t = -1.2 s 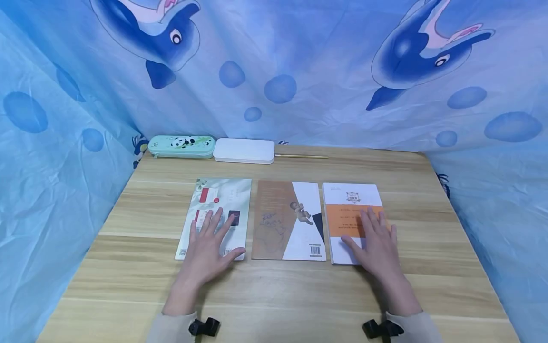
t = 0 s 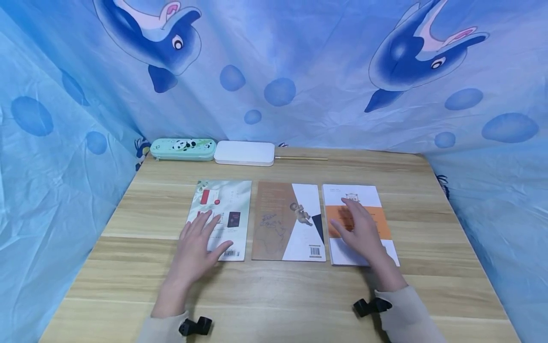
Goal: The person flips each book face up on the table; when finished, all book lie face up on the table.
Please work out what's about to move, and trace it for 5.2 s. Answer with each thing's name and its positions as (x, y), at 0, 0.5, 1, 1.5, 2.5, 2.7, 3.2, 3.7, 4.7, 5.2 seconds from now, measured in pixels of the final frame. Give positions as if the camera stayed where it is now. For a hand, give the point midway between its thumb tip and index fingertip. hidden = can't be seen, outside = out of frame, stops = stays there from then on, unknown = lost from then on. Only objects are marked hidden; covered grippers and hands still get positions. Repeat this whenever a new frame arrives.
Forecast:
left hand: (220, 231) (212, 234) (206, 239) (200, 241) (192, 246) (192, 247) (189, 251) (183, 253) stops
right hand: (333, 212) (323, 209) (313, 204) (303, 202) (281, 196) (275, 195) (264, 193) (255, 191) (243, 187) (244, 184)

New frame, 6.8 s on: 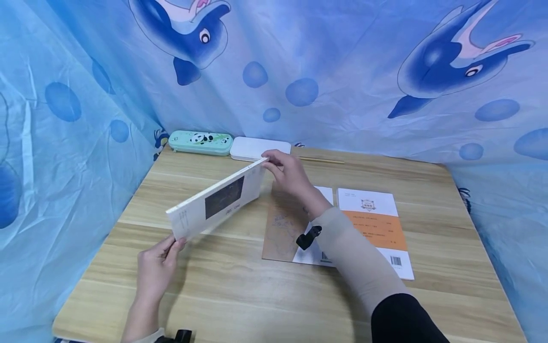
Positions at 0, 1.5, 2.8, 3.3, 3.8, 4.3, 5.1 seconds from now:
white magazine with dark cover picture: (221, 198) (215, 215) stops
left hand: (174, 238) (166, 244) (172, 214) (175, 207) (164, 218) (171, 231) (178, 247)
right hand: (257, 160) (243, 177) (253, 216) (252, 221) (253, 210) (255, 197) (251, 187)

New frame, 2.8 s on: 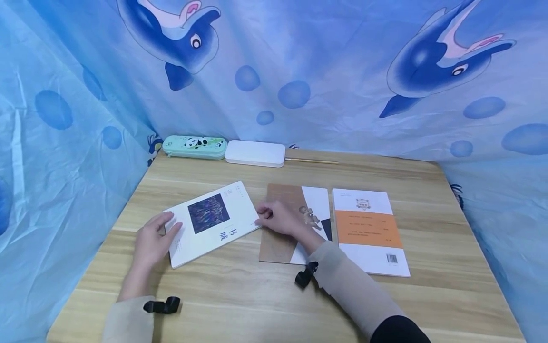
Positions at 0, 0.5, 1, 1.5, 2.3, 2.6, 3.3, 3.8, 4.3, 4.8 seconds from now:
left hand: (168, 219) (170, 213) (160, 223) (167, 236) (175, 252) (176, 253) (190, 243) (227, 237) (254, 240) (267, 245)
right hand: (249, 219) (248, 224) (249, 213) (251, 199) (246, 189) (244, 188) (256, 183) (276, 193) (297, 196) (311, 196)

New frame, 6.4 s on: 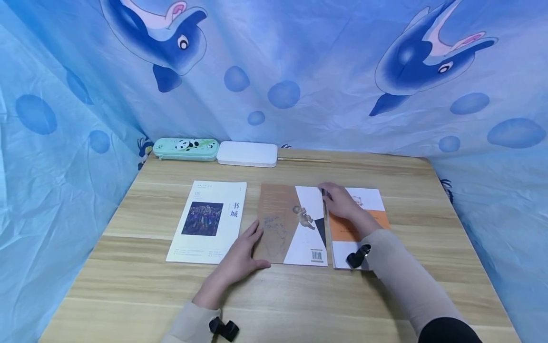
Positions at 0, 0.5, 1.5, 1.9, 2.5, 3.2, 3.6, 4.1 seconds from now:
brown and white da Vinci art book: (292, 224) (292, 225) (290, 217) (287, 212) (287, 201) (283, 200) (281, 205) (275, 211)
right hand: (316, 191) (317, 188) (322, 188) (323, 181) (327, 173) (327, 167) (318, 167) (298, 176)

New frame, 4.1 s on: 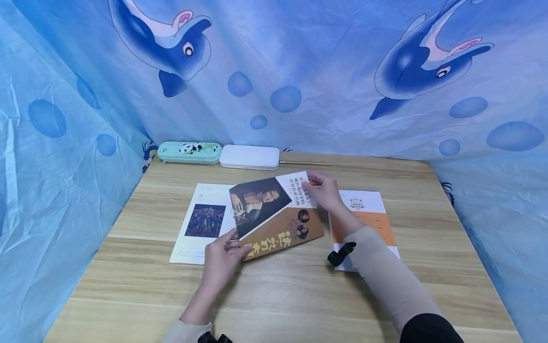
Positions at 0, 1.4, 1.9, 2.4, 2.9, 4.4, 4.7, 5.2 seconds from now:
brown and white da Vinci art book: (277, 212) (270, 223) (269, 225) (273, 224) (281, 224) stops
left hand: (239, 241) (232, 212) (229, 216) (235, 230) (248, 248) (294, 246) (306, 250) (324, 259)
right hand: (299, 178) (304, 231) (303, 222) (306, 211) (303, 204) (340, 197) (354, 198) (374, 199)

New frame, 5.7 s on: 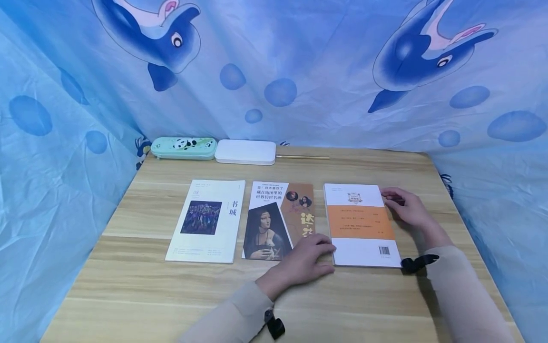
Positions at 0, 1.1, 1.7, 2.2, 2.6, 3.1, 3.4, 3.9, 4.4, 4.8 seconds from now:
orange and white illustrated book: (360, 224) (358, 227) (359, 229) (362, 228) (363, 224) (357, 209) (355, 203) (353, 200) (347, 216) (344, 223)
left hand: (332, 260) (325, 253) (325, 253) (327, 252) (324, 246) (314, 228) (310, 223) (310, 230) (311, 245) (309, 252)
right hand: (383, 195) (377, 198) (381, 201) (388, 200) (392, 196) (398, 185) (400, 178) (399, 174) (379, 178) (361, 189)

